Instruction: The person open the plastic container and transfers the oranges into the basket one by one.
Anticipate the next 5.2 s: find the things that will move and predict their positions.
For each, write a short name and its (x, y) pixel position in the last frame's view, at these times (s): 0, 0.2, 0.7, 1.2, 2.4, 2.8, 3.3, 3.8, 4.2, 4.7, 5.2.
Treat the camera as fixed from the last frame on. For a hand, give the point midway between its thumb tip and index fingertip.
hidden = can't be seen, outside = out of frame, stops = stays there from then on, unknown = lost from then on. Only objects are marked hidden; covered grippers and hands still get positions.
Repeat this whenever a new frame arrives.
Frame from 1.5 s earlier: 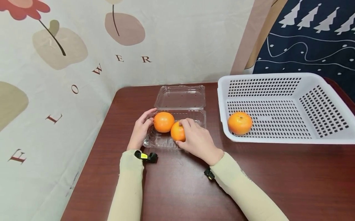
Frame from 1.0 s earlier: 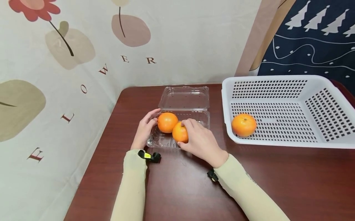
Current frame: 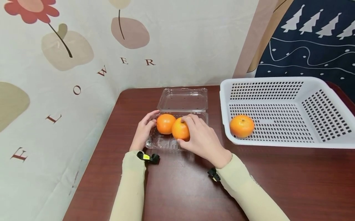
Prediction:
orange: (181, 129) (183, 127) (186, 124) (187, 123) (197, 116) (202, 114) (208, 112) (220, 108) (230, 105) (239, 101) (244, 101)
right hand: (175, 131) (176, 130) (180, 127) (181, 125) (192, 118) (197, 117) (204, 115) (215, 110) (225, 106) (236, 101) (240, 101)

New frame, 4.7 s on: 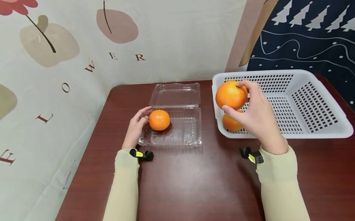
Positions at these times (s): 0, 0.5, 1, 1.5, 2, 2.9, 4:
orange: (231, 96) (236, 96) (242, 95) (249, 95) (255, 95) (261, 95) (259, 97)
right hand: (228, 96) (232, 96) (239, 94) (246, 93) (253, 93) (259, 92) (258, 93)

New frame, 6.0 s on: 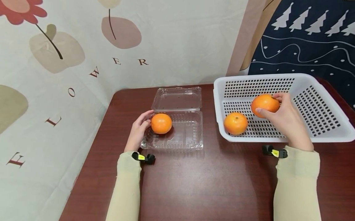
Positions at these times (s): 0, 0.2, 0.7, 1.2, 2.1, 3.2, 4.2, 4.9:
orange: (265, 106) (265, 106) (264, 108) (264, 109) (259, 114) (258, 119) (257, 117) (258, 116)
right hand: (264, 101) (263, 101) (262, 103) (260, 105) (255, 111) (252, 118) (253, 116) (254, 114)

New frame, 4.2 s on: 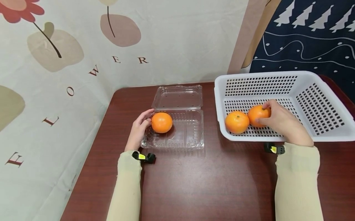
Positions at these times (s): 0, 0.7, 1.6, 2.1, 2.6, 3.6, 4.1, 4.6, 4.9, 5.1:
right hand: (255, 115) (256, 112) (255, 112) (256, 108) (260, 97) (248, 89) (237, 91) (214, 101) (202, 108) (197, 110)

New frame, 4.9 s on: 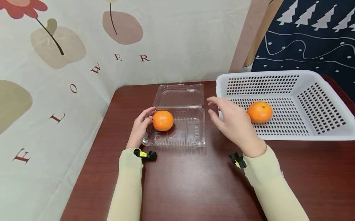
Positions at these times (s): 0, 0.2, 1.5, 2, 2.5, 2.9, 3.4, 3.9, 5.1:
right hand: (204, 106) (199, 108) (171, 134) (168, 131) (167, 126) (164, 123) stops

